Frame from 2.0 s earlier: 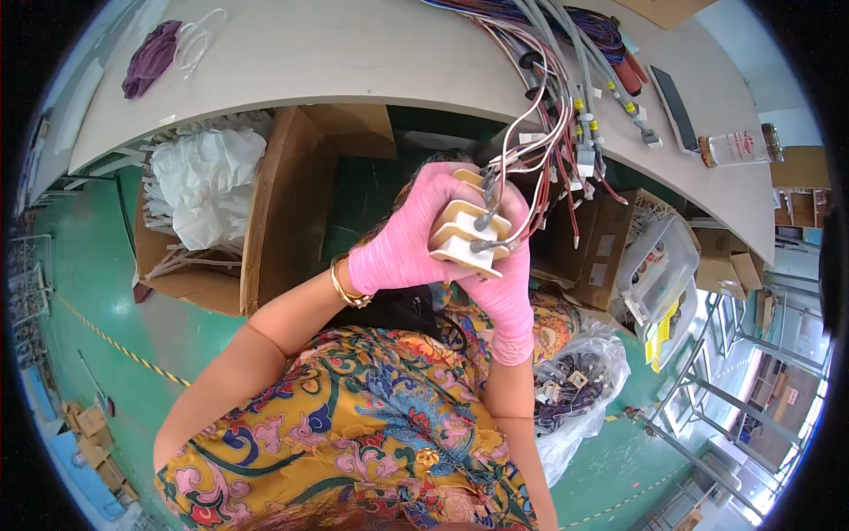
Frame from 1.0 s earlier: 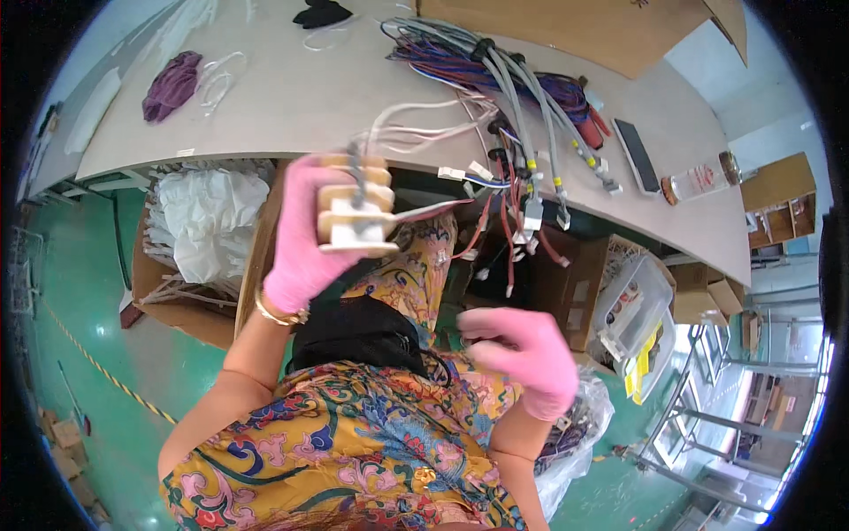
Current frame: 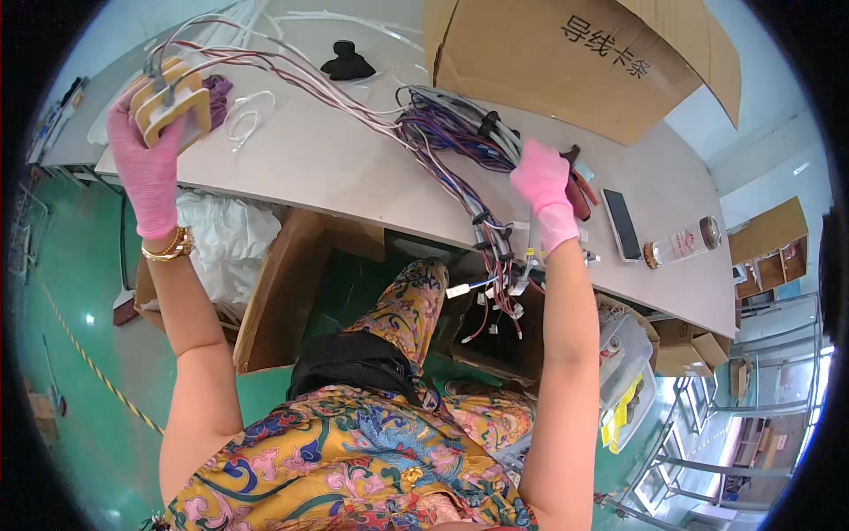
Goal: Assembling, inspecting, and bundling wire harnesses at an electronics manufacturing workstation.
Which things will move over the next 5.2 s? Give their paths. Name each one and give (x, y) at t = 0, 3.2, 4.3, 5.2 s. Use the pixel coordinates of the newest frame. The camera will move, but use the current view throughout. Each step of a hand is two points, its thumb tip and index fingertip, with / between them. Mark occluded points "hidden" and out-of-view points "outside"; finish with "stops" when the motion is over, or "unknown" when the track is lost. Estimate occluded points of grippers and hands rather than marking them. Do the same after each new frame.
bundle of multicolored wire harnesses: (431, 153) (467, 413) (522, 379) (521, 394)
left hand: (179, 103)/(146, 84) (102, 291)/(108, 250) (511, 393)/(507, 399) (484, 404)/(459, 406)
right hand: (517, 170)/(530, 151) (567, 364)/(568, 371) (535, 415)/(520, 377) (554, 384)/(577, 358)

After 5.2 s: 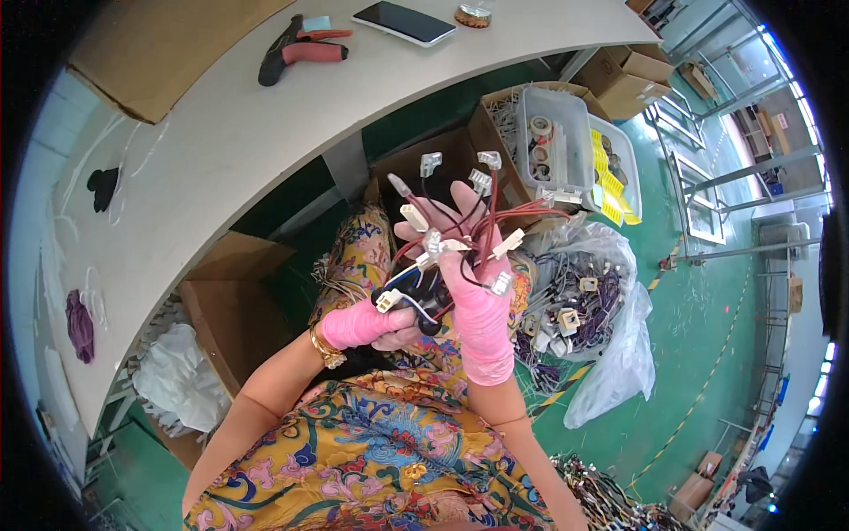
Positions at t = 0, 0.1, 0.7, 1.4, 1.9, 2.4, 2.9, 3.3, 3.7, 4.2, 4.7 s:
bundle of multicolored wire harnesses: (438, 276) (436, 274) (432, 276) (431, 281) (342, 218) (316, 278) (471, 254) (376, 261) (417, 249) (425, 285) (384, 287)
left hand: (419, 315)/(404, 335) (418, 314)/(402, 335) (419, 314)/(402, 337) (427, 314)/(413, 332) (366, 225)/(379, 239) (255, 228)/(274, 265) (452, 271)/(440, 286) (144, 225)/(169, 243) (290, 219)/(320, 206) (398, 252)/(380, 290) (86, 205)/(102, 209)
right hand: (445, 242)/(457, 185) (446, 239)/(458, 184) (482, 225)/(464, 187) (500, 218)/(468, 189) (477, 307)/(437, 321) (484, 247)/(488, 261) (546, 216)/(515, 243) (629, 298)/(625, 310) (622, 304)/(612, 312) (554, 279)/(548, 297) (565, 342)/(552, 327)

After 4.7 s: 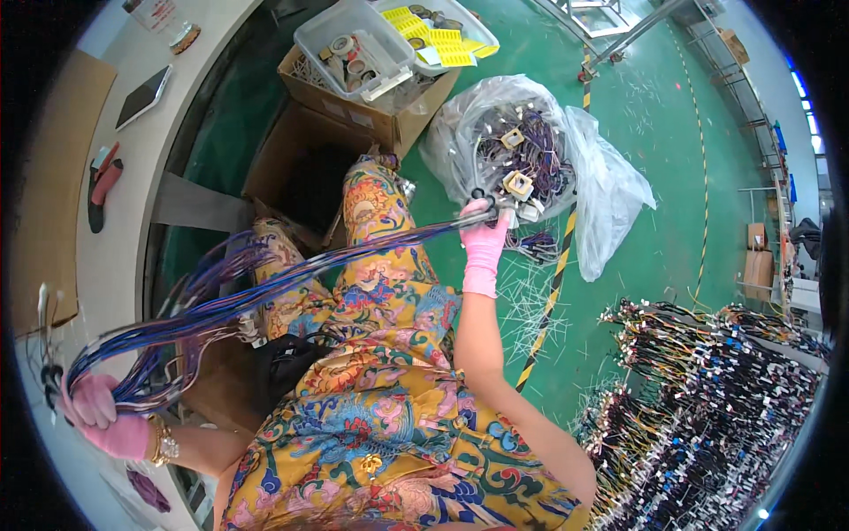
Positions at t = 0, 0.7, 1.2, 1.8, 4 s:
bundle of multicolored wire harnesses: (239, 299) (237, 317) (274, 326) (265, 334) (183, 287)
left hand: (67, 403)/(71, 396) (68, 409)/(67, 414) (72, 416)/(73, 420) (144, 330)/(166, 337) (166, 282)/(184, 240)
right hand: (509, 207)/(486, 202) (524, 241)/(499, 206) (558, 221)/(549, 210) (389, 147)/(366, 130) (221, 294)/(231, 296)

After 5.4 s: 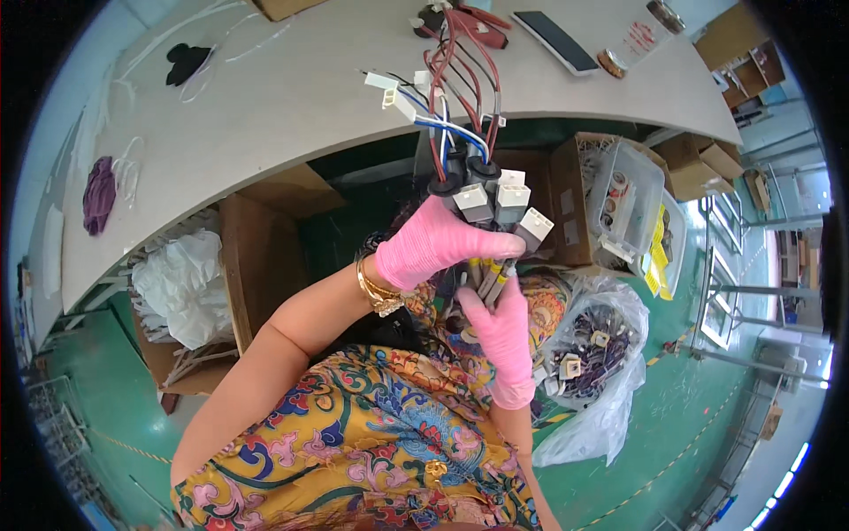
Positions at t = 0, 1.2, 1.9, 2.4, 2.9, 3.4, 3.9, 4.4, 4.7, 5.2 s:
bundle of multicolored wire harnesses: (475, 219) (569, 191) (702, 320) (641, 194) (650, 98) (702, 157) (691, 249) (641, 175) (662, 186) (689, 261)
right hand: (465, 287)/(480, 274) (600, 195)/(463, 163) (785, 291)/(642, 194) (619, 258)/(587, 178) (588, 251)/(582, 240) (820, 256)/outside (644, 330)/(585, 183) (698, 237)/(730, 219) (740, 252)/(774, 232) (765, 253)/(782, 193)

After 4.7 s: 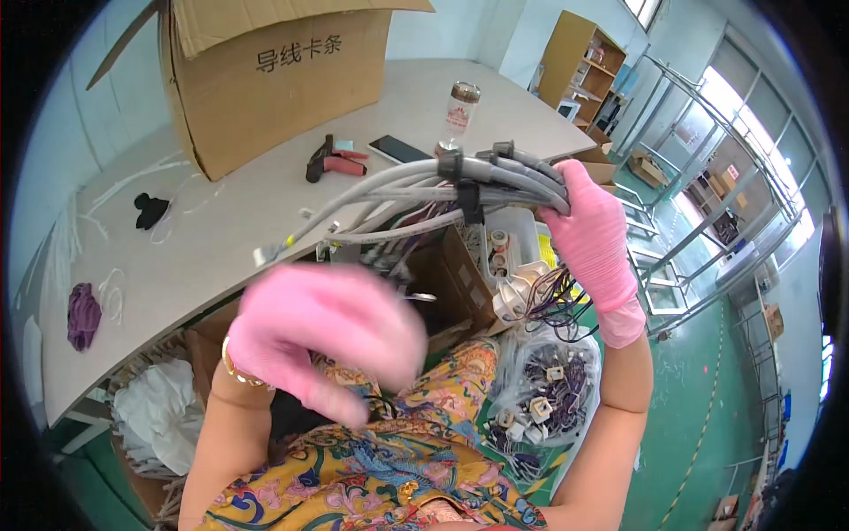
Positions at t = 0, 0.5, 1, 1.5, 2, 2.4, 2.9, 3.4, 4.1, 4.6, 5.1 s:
bundle of multicolored wire harnesses: (464, 206) (486, 230) (460, 211) (430, 238) (343, 198) (334, 211) (351, 191) (385, 182) (334, 221) (354, 257) (344, 272)
left hand: (394, 383)/(444, 283) (489, 239)/(492, 156) (484, 247)/(488, 194) (457, 193)/(460, 179) (342, 69)/(352, 58) (250, 82)/(240, 93) (337, 93)/(328, 86) (407, 70)/(396, 62) (331, 130)/(330, 116) (271, 171)/(273, 155) (276, 201)/(273, 185)
right hand: (547, 206)/(557, 174) (534, 188)/(528, 148) (501, 151)/(516, 106) (506, 206)/(541, 146) (417, 317)/(412, 317) (538, 318)/(534, 310) (479, 304)/(480, 280) (380, 309)/(380, 281) (474, 273)/(448, 252) (511, 288)/(478, 258) (499, 279)/(481, 271)

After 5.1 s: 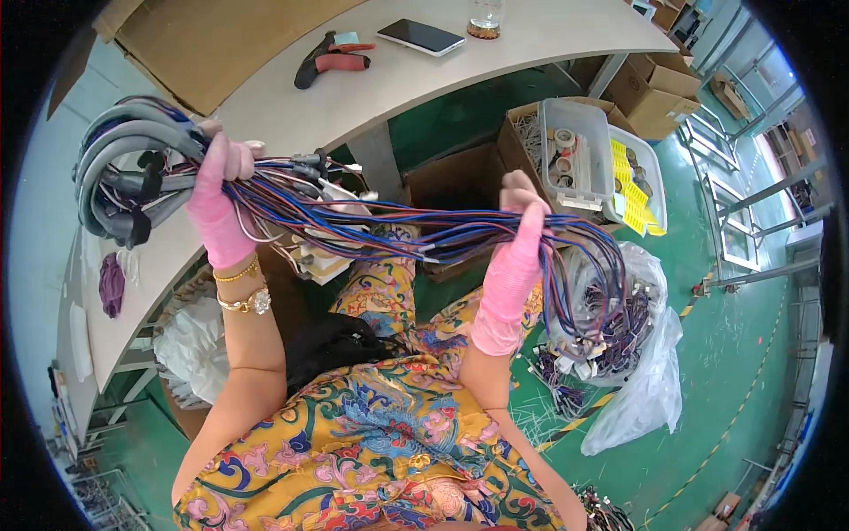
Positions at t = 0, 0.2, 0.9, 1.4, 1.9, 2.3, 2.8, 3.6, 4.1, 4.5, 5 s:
bundle of multicolored wire harnesses: (312, 206) (305, 218) (373, 166) (357, 182) (380, 194) (378, 202) (354, 189) (418, 203) (388, 220) (299, 212) (137, 338)
left hand: (218, 138)/(215, 120) (294, 165)/(292, 136) (397, 164)/(387, 151) (382, 167)/(370, 148) (402, 180)/(407, 170) (389, 185)/(404, 168) (390, 191)/(393, 178) (408, 236)/(411, 177) (406, 286)/(432, 236) (328, 248)/(319, 214) (152, 321)/(162, 336)
right hand: (548, 203)/(524, 189) (559, 172)/(549, 176) (414, 156)/(438, 149) (405, 180)/(414, 176) (421, 184)/(425, 182) (425, 219)/(428, 214) (382, 244)/(409, 164) (414, 242)/(413, 210) (399, 252)/(369, 235) (341, 275)/(306, 250) (225, 132)/(220, 122)

